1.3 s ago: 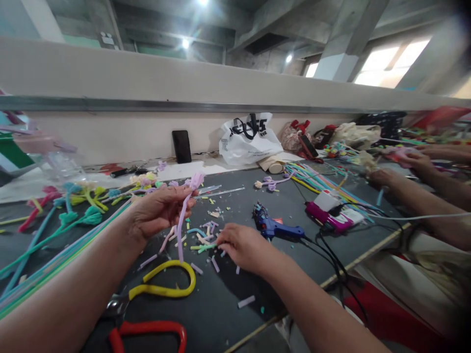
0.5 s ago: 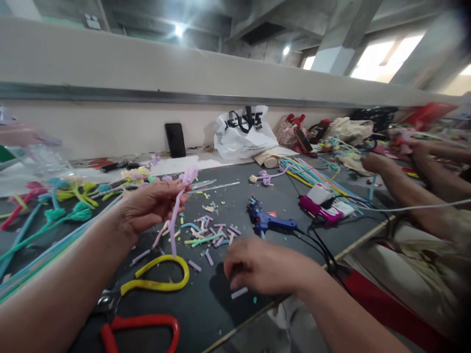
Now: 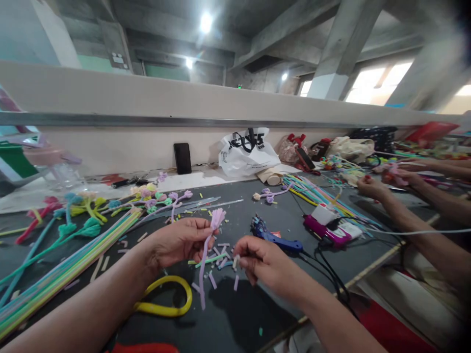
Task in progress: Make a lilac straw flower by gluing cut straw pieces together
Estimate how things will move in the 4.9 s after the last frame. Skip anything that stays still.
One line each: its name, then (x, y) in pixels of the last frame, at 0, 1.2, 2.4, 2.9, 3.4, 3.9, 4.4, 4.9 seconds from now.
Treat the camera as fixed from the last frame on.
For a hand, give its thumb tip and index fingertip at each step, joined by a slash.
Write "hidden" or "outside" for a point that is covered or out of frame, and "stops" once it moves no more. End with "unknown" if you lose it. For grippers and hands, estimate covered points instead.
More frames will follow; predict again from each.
lilac straw flower with long stem: (210, 233) (222, 243) (222, 242) (222, 236) (233, 244) stops
short lilac straw piece: (236, 262) (247, 246) (248, 244) (242, 245) hidden hidden hidden hidden
left hand: (215, 231)/(215, 235) (228, 241)/(232, 245) (222, 246)/(221, 251) (227, 238)/(225, 243) (231, 251)/(231, 255) (235, 246)/(232, 245) (233, 249)/(231, 254) (232, 249)/(229, 251)
right hand: (241, 264)/(235, 263) (250, 232)/(251, 245) (252, 233)/(254, 246) (243, 237)/(248, 248) (238, 244)/(239, 236) (237, 243)/(242, 240) (234, 243)/(239, 242) (232, 243)/(239, 241)

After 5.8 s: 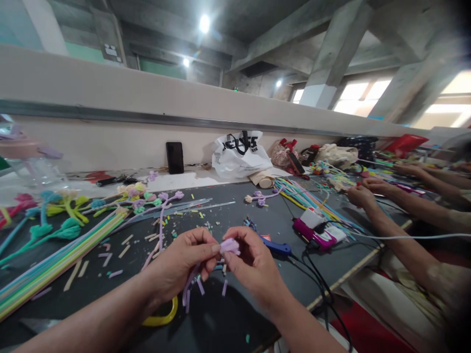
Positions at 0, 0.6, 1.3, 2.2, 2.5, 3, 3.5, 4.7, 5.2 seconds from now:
left hand: (221, 246)/(214, 251) (226, 251)/(220, 252) (220, 250)/(215, 251) (220, 249)/(222, 252) (223, 248)/(223, 256) (227, 252)/(224, 249) (223, 255)/(219, 257) (226, 259)/(220, 275) (225, 255)/(219, 271)

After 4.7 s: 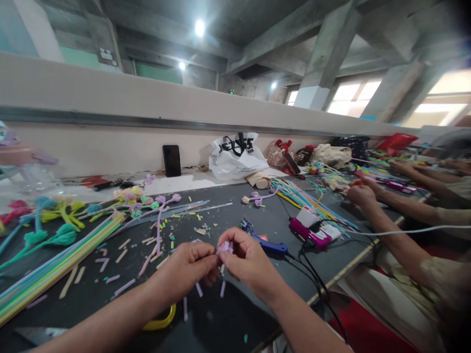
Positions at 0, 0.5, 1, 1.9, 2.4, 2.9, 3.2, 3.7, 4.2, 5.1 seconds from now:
lilac straw flower with long stem: (220, 250) (218, 250) (220, 250) (201, 232) (193, 222) (184, 208) (193, 217) (194, 214) (182, 204) (194, 214)
scissors with red and yellow handles: (105, 337) (105, 337) (105, 337) (105, 337) (105, 337) (85, 346) (94, 339) (144, 293) (227, 218) (226, 256)
left hand: (222, 259)/(217, 276) (221, 256)/(216, 272) (224, 258)/(220, 272) (203, 234)/(202, 240) (195, 225)/(196, 231) (187, 210)/(187, 219) (192, 222)/(190, 237) (195, 220)/(191, 237) (183, 208)/(183, 218) (187, 225)/(190, 216)
right hand: (223, 256)/(221, 247) (222, 256)/(219, 240) (223, 253)/(220, 247) (274, 233)/(269, 226) unknown

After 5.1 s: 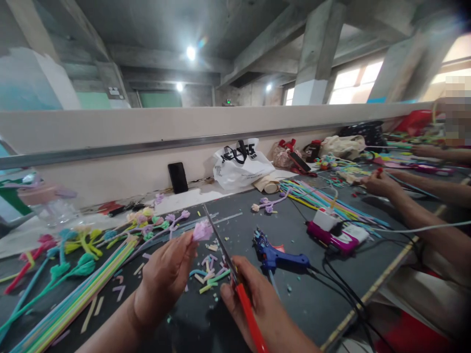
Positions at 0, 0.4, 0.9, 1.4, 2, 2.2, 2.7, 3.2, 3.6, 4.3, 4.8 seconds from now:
lilac straw flower with long stem: (199, 234) (200, 235) (204, 238) (206, 240) (199, 247) (196, 259) (195, 271) (195, 270) (194, 271) (203, 239) (206, 244)
scissors with red and yellow handles: (235, 277) (233, 275) (233, 275) (237, 278) (244, 283) (239, 281) (237, 287) (237, 288) (237, 293) (243, 278) (245, 272)
left hand: (193, 246)/(195, 237) (193, 248)/(195, 238) (196, 252)/(202, 241) (196, 256)/(204, 244) (197, 252)/(196, 266) (194, 264)/(192, 281) (192, 274)/(190, 292) (193, 275)/(189, 293) (189, 278)/(187, 296) (204, 244)/(201, 261) (207, 253)/(200, 273)
right hand: (222, 289)/(222, 276) (224, 289)/(226, 279) (225, 289)/(228, 283) (227, 296)/(234, 295) (237, 298)/(234, 281) (236, 306)/(233, 275) (235, 314)/(231, 279) (238, 307)/(232, 282) (241, 314)/(232, 297) (238, 296)/(235, 273) (246, 289)/(243, 260)

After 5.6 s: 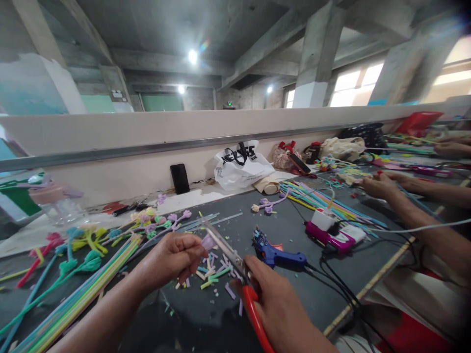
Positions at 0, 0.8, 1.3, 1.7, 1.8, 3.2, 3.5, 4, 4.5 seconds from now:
lilac straw flower with long stem: (205, 244) (212, 247) (221, 263) (220, 258) (222, 262) (222, 254) stops
scissors with red and yellow handles: (242, 272) (218, 274) (217, 281) stops
left hand: (205, 246)/(199, 265) (212, 253)/(213, 257) (217, 265)/(223, 267) (222, 263)/(222, 269) (225, 267)/(225, 271) (224, 254)/(222, 271) (225, 257)/(227, 273) (225, 255)/(228, 271) (227, 259)/(222, 276)
right hand: (243, 284)/(242, 281) (230, 280)/(229, 285) (238, 253)/(238, 262) (230, 261)/(230, 244) (224, 266)/(224, 252) (245, 252)/(242, 245) (244, 260)/(236, 250) (245, 262)/(237, 248) (244, 263)/(239, 259)

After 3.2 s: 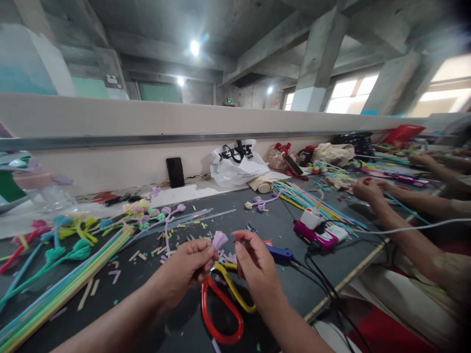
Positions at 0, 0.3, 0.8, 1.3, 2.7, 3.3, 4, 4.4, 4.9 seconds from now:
lilac straw flower with long stem: (216, 245) (219, 245) (218, 245) (219, 246) (220, 250) (230, 258) (228, 261) (226, 259) (218, 250)
left hand: (219, 246)/(216, 262) (220, 248)/(220, 263) (219, 247)/(221, 262) (221, 250)/(215, 266) (218, 256)/(221, 256) (213, 241)/(221, 242) (226, 270)/(229, 271) (221, 270)/(223, 283) (222, 254)/(219, 268)
right hand: (239, 245)/(235, 238) (237, 252)/(230, 242) (238, 254)/(231, 241) (237, 255)/(232, 251) (228, 257)/(234, 243) (241, 246)/(240, 243) (228, 259)/(227, 255) (224, 261)/(222, 259) (234, 246)/(233, 242)

